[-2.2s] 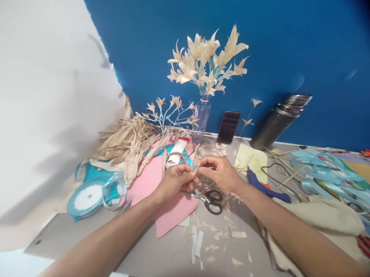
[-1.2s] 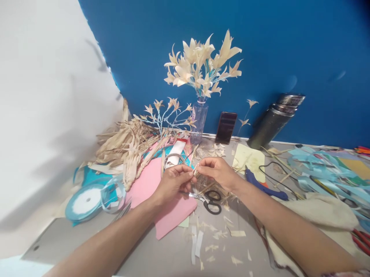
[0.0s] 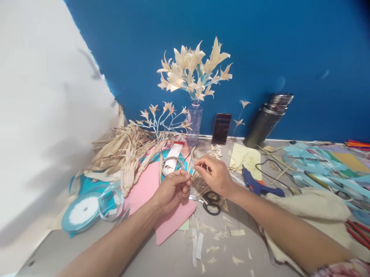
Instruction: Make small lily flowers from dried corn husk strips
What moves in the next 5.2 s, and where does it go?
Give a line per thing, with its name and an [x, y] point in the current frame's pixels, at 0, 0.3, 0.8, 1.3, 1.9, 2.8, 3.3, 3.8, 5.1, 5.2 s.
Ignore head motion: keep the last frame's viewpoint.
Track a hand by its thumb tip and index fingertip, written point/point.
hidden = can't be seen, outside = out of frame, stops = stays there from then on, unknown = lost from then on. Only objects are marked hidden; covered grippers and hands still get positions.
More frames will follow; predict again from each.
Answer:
blue hot glue gun: [254, 184] [254, 184] [254, 184] [254, 184] [253, 180] [290, 160] [291, 169] [279, 173] stops
small rolled corn husk flower piece: [192, 171] [191, 170] [193, 171] [203, 180] [237, 172] [240, 166] [243, 166] stops
left hand: [192, 176]/[188, 177] [184, 164]/[190, 168] [195, 175]/[190, 179] [207, 182]/[199, 180] [239, 175]/[233, 178] [237, 168]/[236, 171] [244, 165]/[239, 167] [245, 166]/[241, 167] stops
right hand: [196, 167]/[194, 169] [195, 166]/[194, 172] [191, 165]/[191, 167] [253, 87]/[249, 92] [271, 193]/[266, 185] [296, 162]/[287, 165] [300, 173]/[279, 173] [285, 180]/[269, 183] stops

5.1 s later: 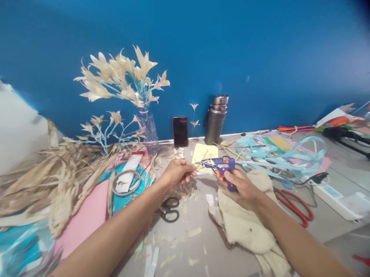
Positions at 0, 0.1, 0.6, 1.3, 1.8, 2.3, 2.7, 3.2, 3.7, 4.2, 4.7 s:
blue hot glue gun: [223, 166] [223, 166] [224, 165] [225, 165] [224, 168] [224, 166] [225, 168] [224, 164] [221, 169] [213, 178] [213, 178]
left hand: [196, 169]/[194, 170] [197, 168]/[194, 170] [196, 169]/[194, 171] [196, 169]/[194, 171] [196, 170]/[194, 171] [196, 169]/[194, 171] [196, 169]/[193, 172] [198, 168]/[195, 171] [198, 163]/[194, 162] [201, 162]/[197, 168] [198, 162]/[195, 171]
right hand: [224, 172]/[218, 178] [223, 172]/[218, 178] [223, 172]/[218, 178] [225, 172]/[219, 178] [223, 174]/[218, 179] [223, 173]/[217, 178] [222, 173]/[216, 179] [219, 173]/[217, 172] [224, 175]/[222, 167] [214, 173]/[212, 167] [201, 160]/[202, 162]

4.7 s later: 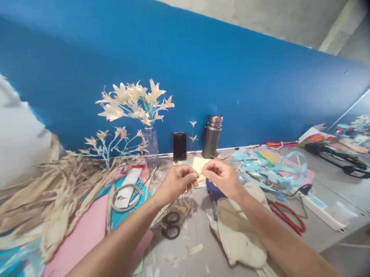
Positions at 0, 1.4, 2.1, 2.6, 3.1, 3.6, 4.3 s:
right hand: [203, 173]/[204, 175] [208, 176]/[209, 175] [207, 177]/[208, 178] [213, 171]/[212, 171] [211, 174]/[207, 177] [207, 178]/[205, 182] [202, 180]/[205, 185]

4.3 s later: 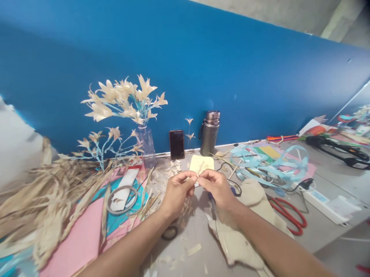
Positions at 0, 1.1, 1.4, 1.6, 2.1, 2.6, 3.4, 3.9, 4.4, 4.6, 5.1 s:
small rolled corn husk flower piece: [197, 178] [189, 153] [175, 142] [153, 190] [139, 212] [143, 200] [145, 195] [146, 205] [151, 186] [155, 179] [159, 189]
left hand: [199, 177]/[197, 179] [197, 159]/[191, 161] [181, 151]/[175, 151] [157, 193]/[152, 199] [139, 216]/[135, 219] [145, 201]/[145, 207] [147, 206]/[145, 211] [149, 208]/[145, 215] [153, 186]/[150, 194] [158, 179]/[154, 186] [159, 186]/[157, 192]
right hand: [198, 179]/[201, 184] [197, 180]/[194, 180] [195, 189]/[191, 192] [197, 184]/[193, 185] [208, 155]/[211, 154] [164, 204]/[167, 204] [186, 177]/[185, 179] [187, 177]/[187, 181] [188, 173]/[185, 181] [190, 168]/[184, 168] [181, 165]/[181, 167]

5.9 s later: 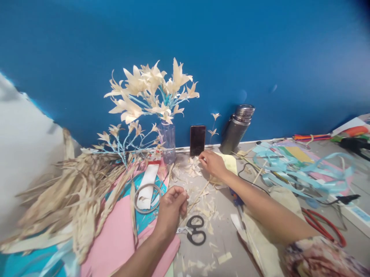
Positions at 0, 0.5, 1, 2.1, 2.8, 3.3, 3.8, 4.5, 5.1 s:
small rolled corn husk flower piece: [187, 192] [187, 192] [186, 192] [187, 193] [191, 191] [195, 199] [194, 196] [195, 197] [196, 198]
small corn husk petal: hidden hidden [198, 171] [192, 193] [196, 188] [197, 195] stops
left hand: [188, 190]/[185, 197] [189, 191]/[184, 195] [189, 192]/[185, 196] [189, 191]/[182, 192] [191, 193]/[187, 193] [199, 199]/[196, 199] [197, 197]/[192, 199] [197, 197]/[193, 200] [200, 202]/[196, 204]
right hand: [201, 159]/[200, 160] [200, 171]/[199, 173] [199, 171]/[198, 173] [199, 194]/[197, 192] [197, 189]/[198, 191] [198, 195]/[198, 197] [196, 199]/[197, 196] [195, 198]/[199, 200] [197, 197]/[199, 200]

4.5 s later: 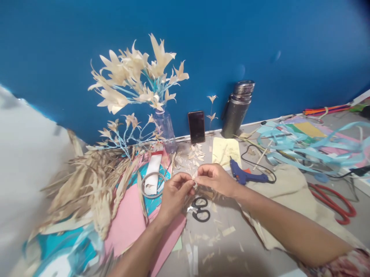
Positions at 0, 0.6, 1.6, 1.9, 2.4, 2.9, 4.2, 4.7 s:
blue hot glue gun: [242, 175] [242, 175] [242, 175] [242, 175] [238, 171] [269, 157] [247, 171] [247, 170]
small rolled corn husk flower piece: [194, 180] [195, 181] [191, 181] [196, 174] [216, 145] [215, 139] [219, 149] [220, 150]
small corn husk petal: [195, 176] [195, 178] [192, 181] [197, 177] [217, 147] [216, 140] [221, 150] [221, 152]
left hand: [196, 180]/[193, 184] [198, 184]/[196, 187] [191, 176]/[188, 178] [197, 170]/[192, 173] [217, 144]/[216, 143] [217, 138]/[215, 138] [221, 145]/[217, 146] [222, 146]/[218, 147]
right hand: [194, 181]/[199, 183] [194, 180]/[198, 182] [192, 186]/[196, 186] [219, 182]/[218, 182] [247, 179]/[241, 173] [268, 161]/[254, 157] [246, 178]/[244, 179] [246, 177]/[247, 180]

